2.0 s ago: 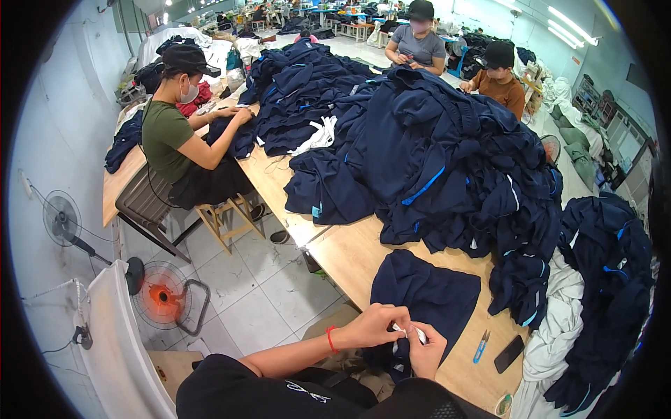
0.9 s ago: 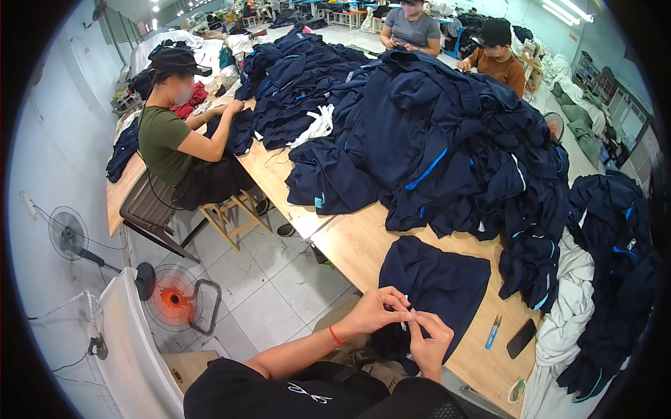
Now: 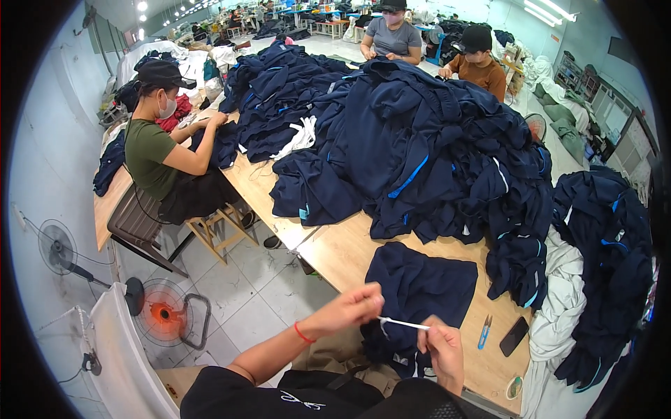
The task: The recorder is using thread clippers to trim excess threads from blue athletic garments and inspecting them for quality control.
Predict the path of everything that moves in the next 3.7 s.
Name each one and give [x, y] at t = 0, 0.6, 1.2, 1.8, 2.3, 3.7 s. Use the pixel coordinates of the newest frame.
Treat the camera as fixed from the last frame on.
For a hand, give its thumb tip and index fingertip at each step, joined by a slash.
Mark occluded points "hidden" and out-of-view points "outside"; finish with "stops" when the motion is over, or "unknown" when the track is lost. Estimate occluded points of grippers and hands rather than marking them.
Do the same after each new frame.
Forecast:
left hand: [381, 295]/[371, 308] [386, 326]/[389, 321] [388, 325]/[389, 331] [373, 321]/[374, 315] [374, 319]/[381, 313] [347, 275]/[352, 266]
right hand: [428, 328]/[426, 347] [446, 308]/[438, 331] [346, 353]/[360, 355] [391, 300]/[384, 308] [388, 301]/[378, 302] [433, 348]/[442, 345]

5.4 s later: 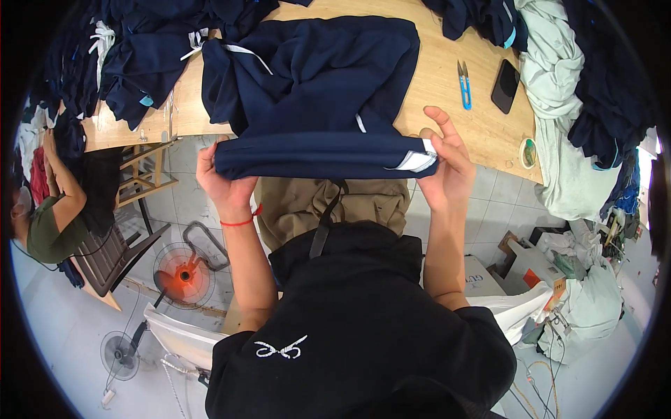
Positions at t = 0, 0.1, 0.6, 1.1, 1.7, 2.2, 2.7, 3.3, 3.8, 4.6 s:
navy garment with white trim: [320, 92] [320, 92] [315, 87] [310, 89] [305, 83] [307, 82] [295, 84] [281, 83] [276, 85] [292, 84]
blue thread clippers: [464, 85] [464, 85] [464, 85] [464, 85] [464, 85] [464, 85] [464, 85] [464, 85] [453, 91] [386, 172]
left hand: [213, 146]/[226, 142] [209, 145]/[222, 145] [213, 137]/[240, 114] [205, 157]/[262, 117] [204, 151]/[261, 101] [236, 134]/[249, 128] [267, 163]/[281, 169] [294, 142]/[297, 128] [292, 147]/[296, 128] [336, 169]/[319, 139]
right hand: [438, 140]/[426, 109] [433, 143]/[423, 112] [418, 155]/[408, 105] [413, 145]/[403, 94] [435, 129]/[409, 92] [423, 136]/[399, 96] [340, 191]/[352, 117] [361, 161]/[365, 119] [445, 104]/[452, 91] [358, 183]/[371, 146]

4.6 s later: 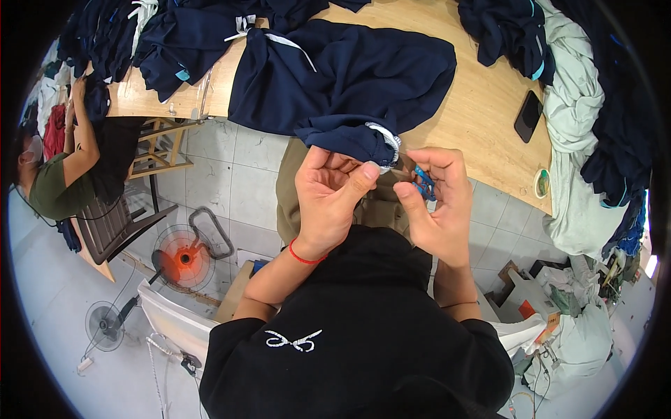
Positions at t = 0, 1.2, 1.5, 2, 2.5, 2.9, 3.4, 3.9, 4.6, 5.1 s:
navy garment with white trim: [344, 82] [339, 78] [336, 78] [333, 80] [334, 81] [341, 87] [352, 91] [356, 93] outside hidden
blue thread clippers: [419, 178] [426, 141] [424, 148] [439, 158] [443, 163] [459, 153] [466, 155] [472, 147] [422, 76] [397, 84]
left hand: [374, 169]/[361, 138] [344, 142]/[335, 117] [329, 144]/[315, 114] [315, 153]/[293, 119] [315, 154]/[295, 120] [364, 196]/[365, 188] [347, 114]/[345, 100] [394, 133]/[383, 72] outside unknown
right hand: [392, 185]/[408, 153] [419, 143]/[418, 139] [396, 135]/[392, 120] [404, 143]/[413, 130] [408, 149]/[417, 134] [433, 143]/[438, 133] [459, 146]/[455, 134] [481, 121]/[470, 111] [412, 46]/[399, 42] [379, 56]/[369, 49]

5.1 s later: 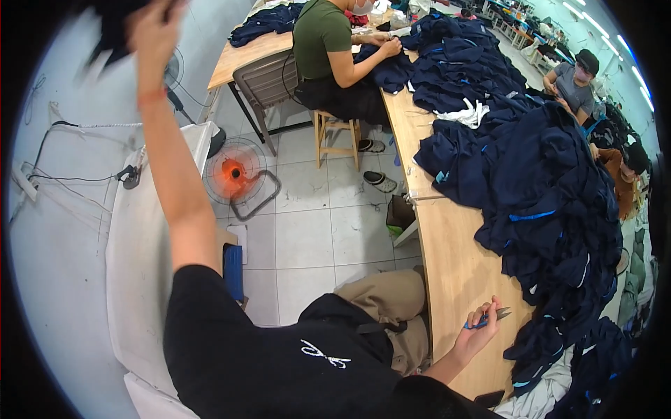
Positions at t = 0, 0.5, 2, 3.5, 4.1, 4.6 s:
navy garment with blue trim: hidden hidden [530, 261] [461, 302] [479, 312] [473, 308]
blue thread clippers: [486, 319] [473, 352] [444, 376] [489, 380] [495, 381] [495, 379]
left hand: [168, 17]/[160, 10] [397, 164]/[397, 162] [468, 333]/[462, 326] [429, 273]/[442, 261] [474, 251]/[473, 241] [442, 267]/[452, 246]
right hand: [496, 304]/[495, 297] [489, 337]/[487, 332] [464, 362]/[462, 358] [481, 368]/[496, 375] [504, 368]/[513, 369] [449, 341]/[455, 334]

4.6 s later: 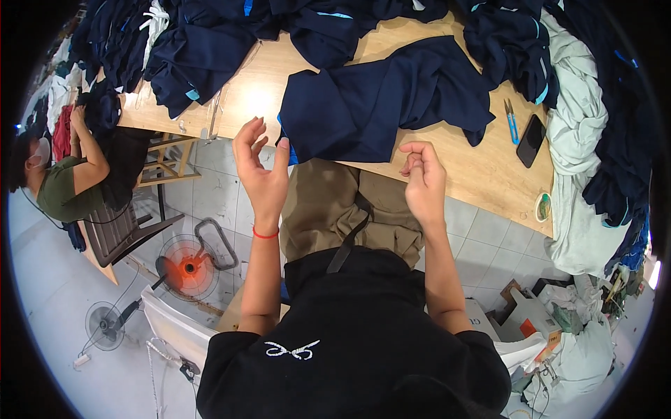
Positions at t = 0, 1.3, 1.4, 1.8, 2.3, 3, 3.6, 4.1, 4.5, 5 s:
navy garment with blue trim: [383, 105] [368, 104] [369, 104] [367, 104] [363, 127] [375, 129] [386, 115] [384, 115] [379, 109] [380, 106]
left hand: [288, 142]/[262, 120] [266, 144]/[276, 143] [268, 145]/[276, 144] [265, 145]/[275, 142] [259, 146]/[266, 151] [246, 148]/[270, 130] [270, 150]/[320, 111] [267, 152]/[316, 110] [282, 164]/[318, 115] [326, 194]/[335, 127]
right hand: [409, 160]/[405, 149] [372, 143]/[371, 134] [374, 141]/[373, 132] [372, 139]/[372, 130] [451, 138]/[434, 129] [437, 149]/[418, 140] [436, 155]/[416, 137] [443, 153]/[424, 135] [405, 152]/[415, 130] [364, 165]/[364, 161]

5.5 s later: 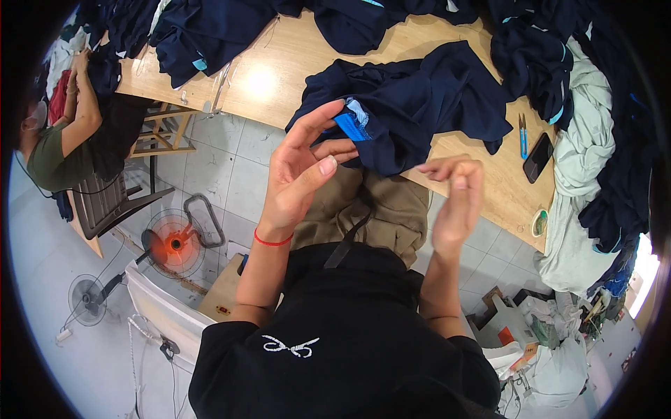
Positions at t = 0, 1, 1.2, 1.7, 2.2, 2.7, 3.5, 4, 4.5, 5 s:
navy garment with blue trim: [407, 103] [408, 102] [402, 101] [400, 101] [399, 101] [402, 105] [404, 102] [406, 105] [393, 84] [395, 83]
blue thread clippers: [523, 136] [523, 136] [520, 134] [516, 134] [506, 146] [441, 159] [401, 169] [485, 168] [509, 179] [505, 113]
left hand: [335, 160]/[337, 105] [349, 131]/[309, 82] [350, 130]/[349, 107] [351, 139]/[341, 97] [353, 139]/[344, 101] [361, 148]/[352, 107] [367, 156]/[361, 116] [277, 128]/[285, 109] [316, 122]/[313, 95] [307, 97]/[308, 88]
right hand: [459, 174]/[443, 179] [492, 127]/[499, 115] [511, 138]/[521, 121] [508, 140]/[518, 125] [512, 144]/[512, 144] [435, 155]/[438, 146] [378, 161]/[390, 159] [474, 157]/[476, 154] [497, 161]/[498, 159] [487, 109]/[495, 106]

